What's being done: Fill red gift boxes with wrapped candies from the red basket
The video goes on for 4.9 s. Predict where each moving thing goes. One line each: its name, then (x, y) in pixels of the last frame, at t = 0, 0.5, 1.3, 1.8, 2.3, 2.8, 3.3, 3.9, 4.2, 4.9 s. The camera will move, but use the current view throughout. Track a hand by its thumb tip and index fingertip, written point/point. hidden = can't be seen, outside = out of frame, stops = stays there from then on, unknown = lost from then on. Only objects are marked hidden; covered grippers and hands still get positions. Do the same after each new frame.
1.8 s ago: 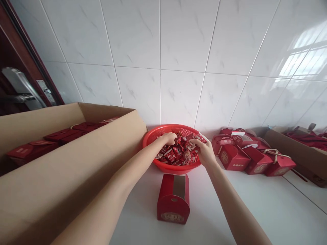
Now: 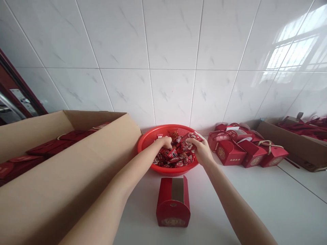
handful of red wrapped candies: (192, 141) (192, 141) (191, 141) (192, 140) (193, 140) (197, 138) stops
left hand: (175, 149)/(172, 146) (173, 143)/(172, 144) (171, 146)/(173, 146) (171, 135)/(172, 138) (182, 128)/(181, 127) (184, 126)/(185, 126) (186, 157)/(190, 149) (182, 150)/(186, 150) (176, 154)/(179, 153) unknown
right hand: (187, 138)/(188, 135) (187, 138)/(188, 135) (187, 139)/(188, 135) (187, 138)/(188, 135) (187, 136)/(189, 135) (192, 134)/(195, 134) (195, 133)/(199, 133) (194, 134)/(198, 133) stops

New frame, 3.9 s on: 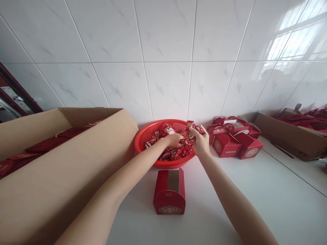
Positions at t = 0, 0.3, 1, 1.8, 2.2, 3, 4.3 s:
left hand: (180, 144)/(184, 144) (174, 148)/(177, 148) unknown

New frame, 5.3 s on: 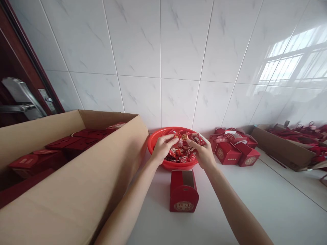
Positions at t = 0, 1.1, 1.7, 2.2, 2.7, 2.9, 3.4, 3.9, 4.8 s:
handful of red wrapped candies: (193, 140) (194, 145) (197, 153) (192, 160) (196, 159) (197, 156) (192, 166) (191, 164) (186, 163)
left hand: (180, 138)/(181, 137) (180, 137)/(181, 136) (187, 181)/(176, 183) (177, 181)/(171, 179) (183, 190)/(177, 180) (186, 191)/(179, 180) (185, 193)/(179, 181) stops
right hand: (188, 139)/(189, 137) (189, 147)/(188, 138) (193, 161)/(189, 151) (191, 172)/(185, 165) (191, 171)/(189, 168) (189, 163)/(191, 163) (187, 172)/(188, 172) (184, 173)/(187, 169) (186, 173)/(186, 171)

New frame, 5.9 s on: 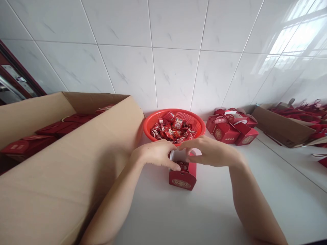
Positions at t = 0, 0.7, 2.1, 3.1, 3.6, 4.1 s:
red gift box with gold emblem: (182, 173) (184, 174) (182, 175) (193, 174) (225, 162) (244, 154)
left hand: (181, 171)/(176, 161) (187, 163)/(190, 154) (178, 171)/(174, 161) (188, 179)/(194, 147) (192, 178)/(195, 146) (199, 188)/(204, 165)
right hand: (188, 158)/(179, 156) (194, 166)/(189, 166) (187, 164)/(188, 168) (199, 160)/(197, 161) (230, 153)/(228, 154) (249, 147)/(246, 143)

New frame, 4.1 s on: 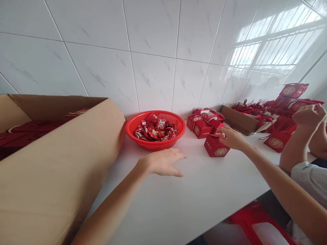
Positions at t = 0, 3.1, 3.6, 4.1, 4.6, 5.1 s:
red gift box with gold emblem: (217, 144) (230, 128) stops
red gift box with gold emblem: hidden outside (8, 128) (71, 87) (183, 159) (183, 151)
right hand: (220, 138)/(217, 135) (189, 147)/(190, 151) (189, 148)/(190, 152) (188, 147)/(189, 151) (190, 144)/(180, 154) (196, 138)/(182, 149)

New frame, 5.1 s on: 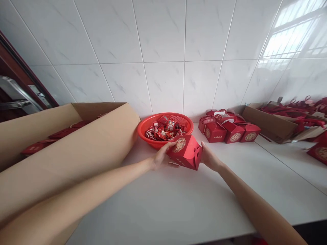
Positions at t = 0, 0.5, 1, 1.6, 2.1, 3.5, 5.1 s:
red gift box with gold emblem: (185, 152) (188, 159) (181, 166) (180, 166) (178, 172) (173, 164) (176, 166)
left hand: (177, 142)/(185, 149) (180, 148)/(187, 151) (177, 150)/(175, 152) (166, 150)/(166, 158) (178, 177)/(183, 157) (172, 168)/(173, 151) (169, 166)/(170, 170)
right hand: (200, 141)/(186, 150) (200, 143)/(194, 140) (191, 169)/(183, 153) (188, 153)/(186, 153) (189, 168)/(180, 149) (175, 161)/(175, 147) (184, 156)/(183, 154)

